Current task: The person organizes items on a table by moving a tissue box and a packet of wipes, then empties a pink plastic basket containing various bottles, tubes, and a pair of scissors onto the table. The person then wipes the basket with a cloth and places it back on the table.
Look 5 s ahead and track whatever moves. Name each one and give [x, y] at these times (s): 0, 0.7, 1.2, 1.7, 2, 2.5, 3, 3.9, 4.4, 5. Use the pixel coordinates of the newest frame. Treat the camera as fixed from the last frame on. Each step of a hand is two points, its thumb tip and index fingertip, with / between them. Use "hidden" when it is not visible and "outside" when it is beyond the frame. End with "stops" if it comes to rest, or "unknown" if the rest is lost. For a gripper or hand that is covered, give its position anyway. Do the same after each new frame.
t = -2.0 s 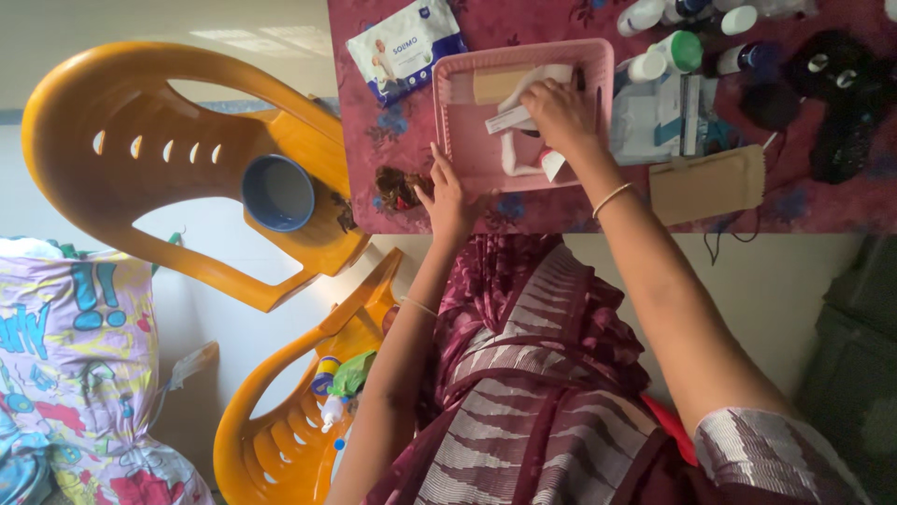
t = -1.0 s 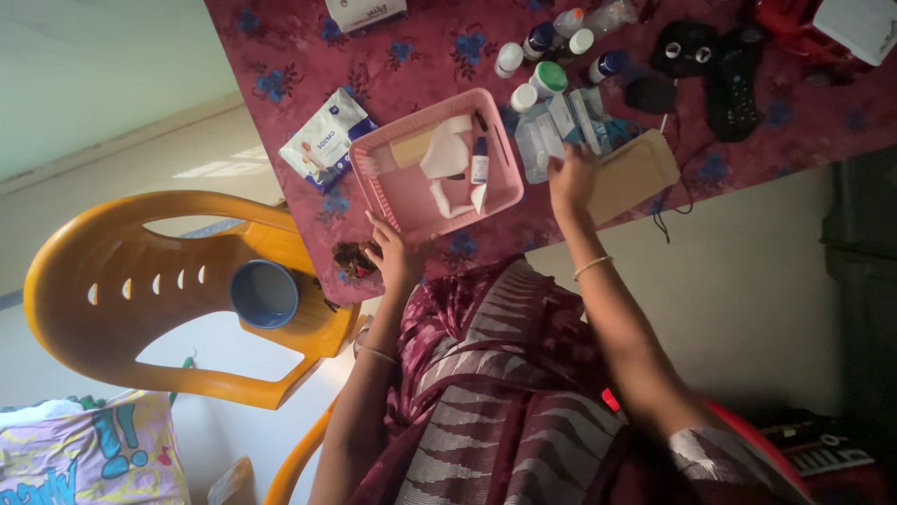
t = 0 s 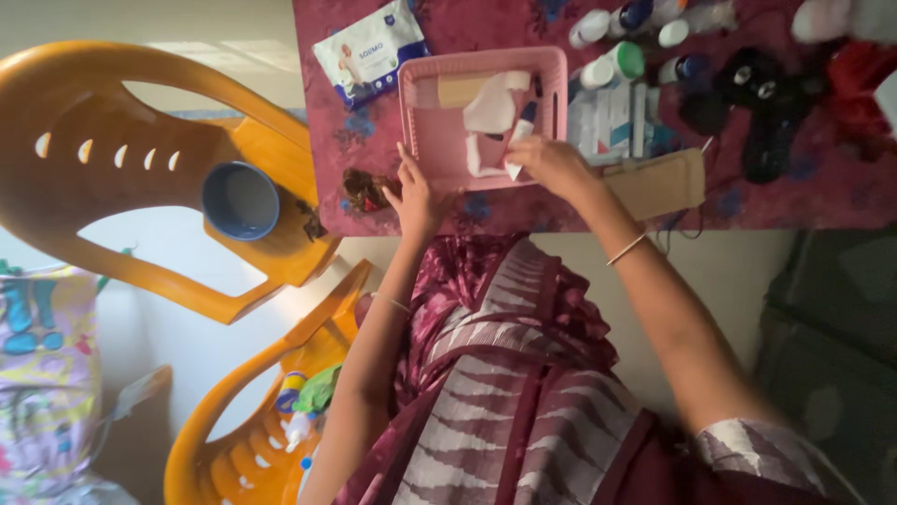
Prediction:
white ointment tube: [516, 164] [612, 101] [741, 55] [722, 46] [737, 49] stops
small bottle with dark blue cap: [526, 121] [526, 121] [526, 121] [526, 121] [526, 121] [524, 127] [523, 133] [724, 94] [717, 92] [710, 89]
square white gauze pad: [491, 107] [491, 107] [491, 107] [491, 107] [491, 107] [491, 107] [491, 107] [491, 107] [491, 107] [508, 116]
left hand: [462, 193]/[395, 151] [463, 195]/[398, 150] [459, 196]/[399, 150] [465, 193]/[407, 145] [466, 189]/[405, 143] [475, 190]/[410, 146] [475, 191]/[411, 145] [482, 193]/[425, 145] [485, 190]/[426, 143] [491, 190]/[428, 145]
right hand: [526, 165]/[511, 164] [644, 104]/[655, 95] [792, 54]/[798, 40] [776, 32]/[792, 2] [607, 102]/[605, 90] [532, 126]/[532, 89] [520, 138]/[530, 109] [744, 92]/[763, 81] [725, 79]/[738, 74] [514, 104]/[507, 97]

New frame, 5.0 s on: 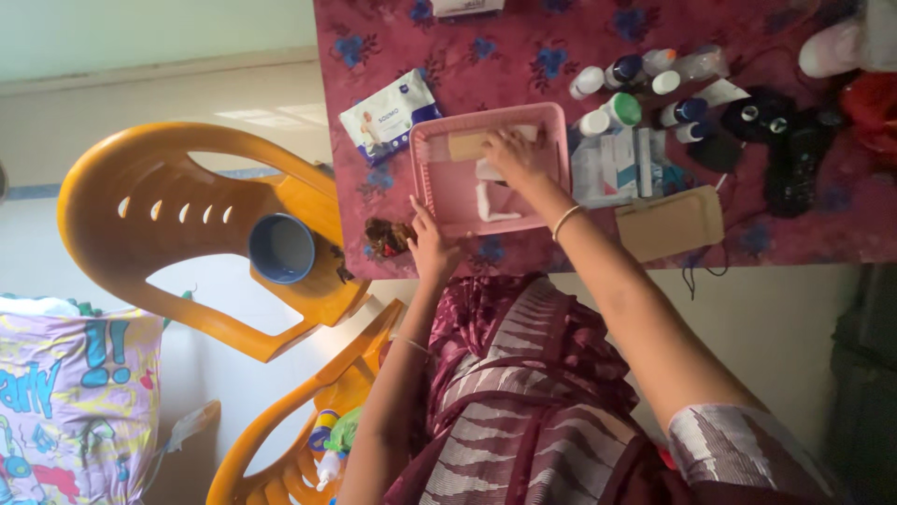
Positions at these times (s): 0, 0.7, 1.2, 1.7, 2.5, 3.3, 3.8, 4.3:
square white gauze pad: [493, 163] [563, 158] [658, 199] [670, 206] [682, 210] stops
long white gauze roll: [489, 209] [489, 209] [489, 209] [489, 209] [470, 192] [664, 188] [714, 176] [729, 195]
right hand: [493, 153]/[486, 148] [572, 161]/[596, 131] [674, 197]/[689, 172] [694, 203]/[711, 187] [473, 192]/[478, 171] [680, 187]/[703, 169] [726, 172]/[741, 156] [489, 154]/[507, 128]

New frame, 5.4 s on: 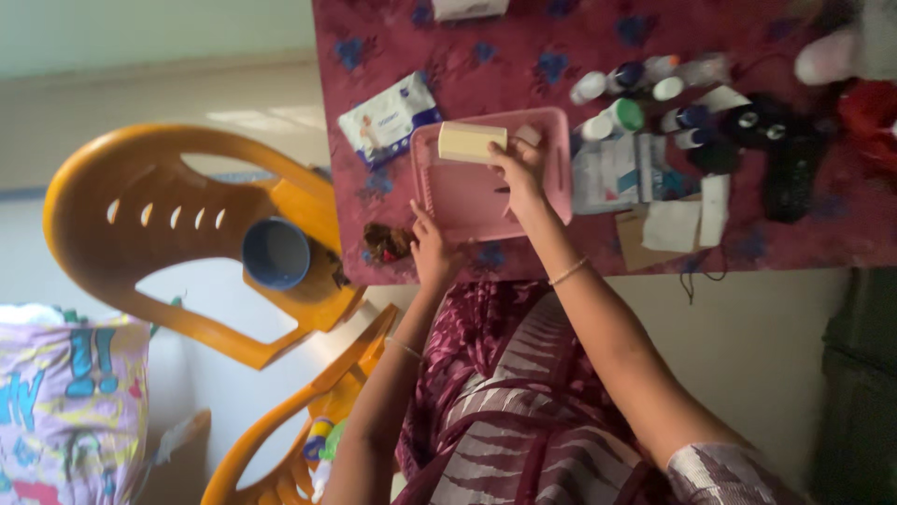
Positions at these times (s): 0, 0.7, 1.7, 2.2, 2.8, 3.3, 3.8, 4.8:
tan bandage roll: [472, 143] [703, 144] [687, 155] stops
strip of adhesive bandages: [445, 151] [445, 151] [445, 151] [458, 153] [456, 152] [526, 147] [663, 169] [686, 158]
left hand: [474, 241]/[409, 203] [490, 236]/[430, 201] stops
right hand: [489, 147]/[493, 143] [714, 159]/[715, 164] [503, 159]/[504, 155] [465, 152]/[478, 150] [448, 155]/[468, 142] [529, 162]/[534, 148] [661, 177]/[672, 170] [647, 166]/[655, 152]

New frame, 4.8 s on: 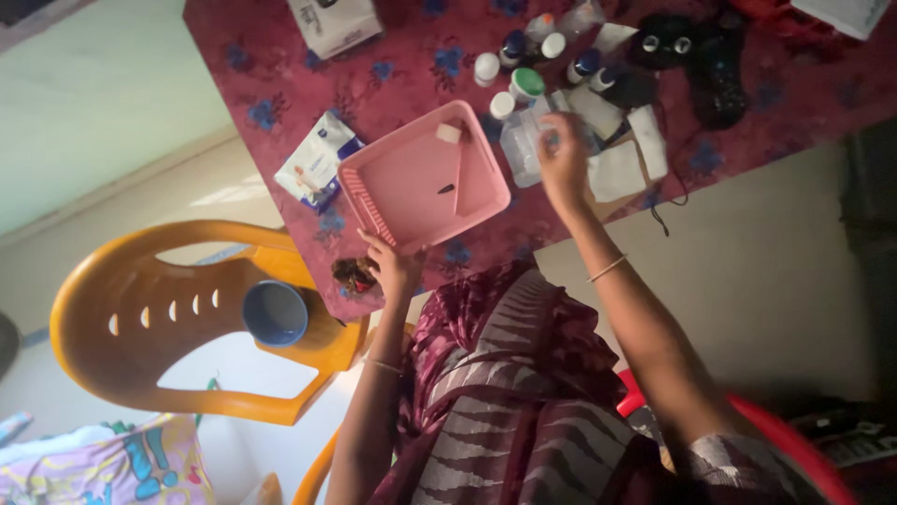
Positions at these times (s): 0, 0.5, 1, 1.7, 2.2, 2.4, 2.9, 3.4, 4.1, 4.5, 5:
thin pink stick: [460, 174] [452, 191] [492, 168] [591, 137] [581, 139] stops
small dark pointed clip: [446, 188] [446, 188] [446, 188] [446, 188] [446, 188] [446, 188] [446, 188] [446, 188] [460, 176] [603, 127] hidden
small dark stick-shaped item: hidden hidden [468, 133] [468, 133] [468, 133] [468, 133] [473, 157] hidden hidden hidden hidden
right hand: [544, 138]/[546, 123] [454, 177]/[454, 178] [490, 169]/[486, 159] [593, 142]/[599, 135] [503, 158]/[503, 152] [465, 177]/[468, 148] [473, 178]/[469, 159] [462, 174]/[453, 158] [461, 182]/[461, 174] [596, 120]/[598, 114] [583, 110]/[583, 105]

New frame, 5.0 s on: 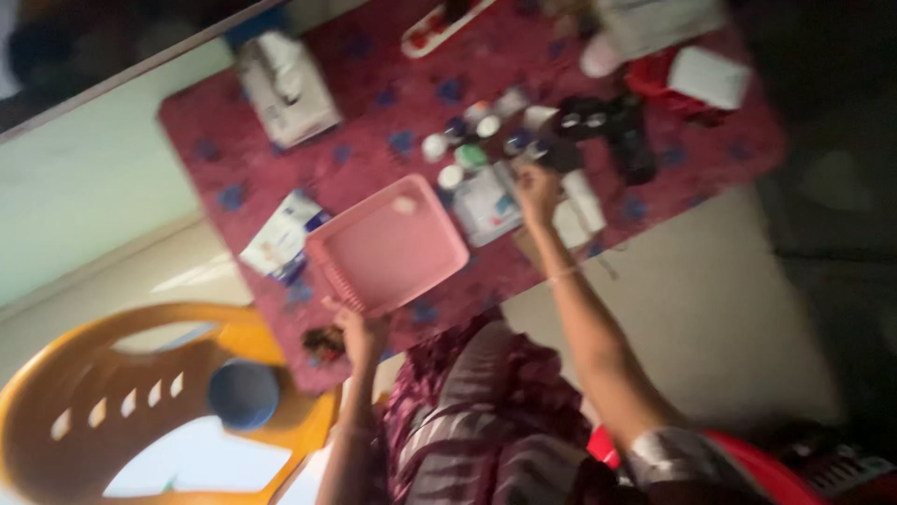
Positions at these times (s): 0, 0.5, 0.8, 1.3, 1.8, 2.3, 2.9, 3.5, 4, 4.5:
pink plastic basket: [387, 247] [387, 247] [387, 247] [391, 244] [412, 233] [325, 266] [261, 373] [331, 301] [373, 289] [366, 304]
small white tape roll: [404, 205] [407, 213] [409, 219] [560, 205] [556, 213] [552, 222] stops
brown and red cloth: [324, 342] [324, 342] [324, 342] [324, 342] [324, 342] hidden hidden [298, 269] [307, 322] [371, 230]
left hand: [396, 309]/[322, 301] [397, 306]/[325, 293] [396, 306]/[325, 295] [401, 309]/[332, 294] [359, 272]/[363, 279] [271, 345]/[245, 329] [271, 460]/[238, 453] [315, 390]/[258, 385] [334, 379]/[276, 359] [332, 392]/[269, 375]
right hand: [520, 173]/[520, 169] [407, 207]/[399, 184] [414, 226]/[409, 210] [550, 219]/[554, 214] [527, 227]/[519, 222] [397, 341]/[381, 338] [340, 317]/[333, 303] [292, 275]/[288, 240] [320, 324]/[287, 317] [389, 252]/[363, 224]

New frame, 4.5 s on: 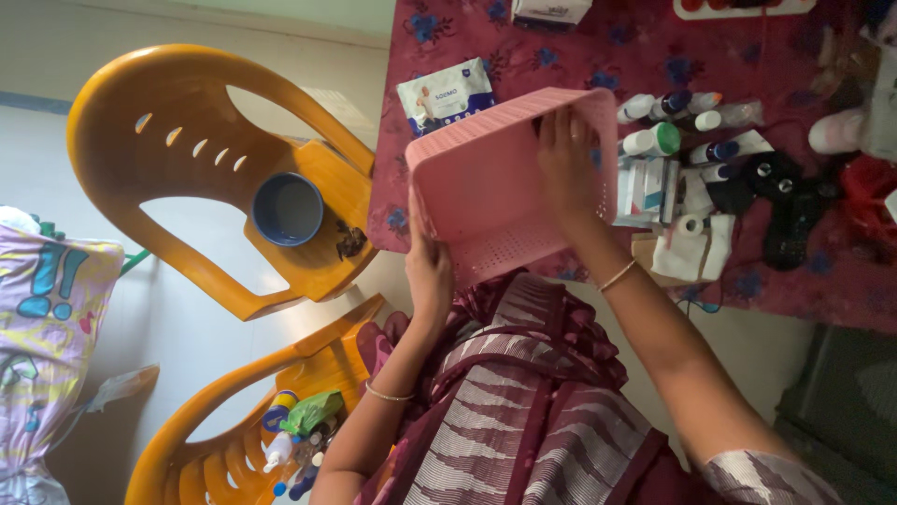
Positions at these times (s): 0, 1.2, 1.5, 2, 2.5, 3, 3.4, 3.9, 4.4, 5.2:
pink plastic basket: [512, 187] [513, 117] [527, 131] [530, 135] [528, 140] [533, 161] [486, 158] [493, 141] [493, 132] [479, 185]
brown and red cloth: [549, 126] [448, 176] [489, 188] [485, 195] [591, 181] [479, 119] [603, 169] [534, 221] [485, 258] [619, 168]
left hand: [437, 244]/[405, 191] [441, 214]/[399, 171] [443, 214]/[398, 166] [454, 209]/[416, 166] [432, 205]/[412, 154] [434, 200]/[417, 159] [402, 195]/[388, 171] [441, 207]/[412, 187] [470, 221]/[433, 194] [424, 211]/[421, 188]
right hand: [551, 156]/[552, 114] [447, 200]/[435, 178] [492, 194]/[490, 191] [464, 214]/[458, 206] [602, 180]/[592, 167] [484, 172]/[476, 127] [566, 166]/[573, 139] [507, 198]/[508, 191] [483, 229]/[467, 232] [607, 170]/[628, 154]

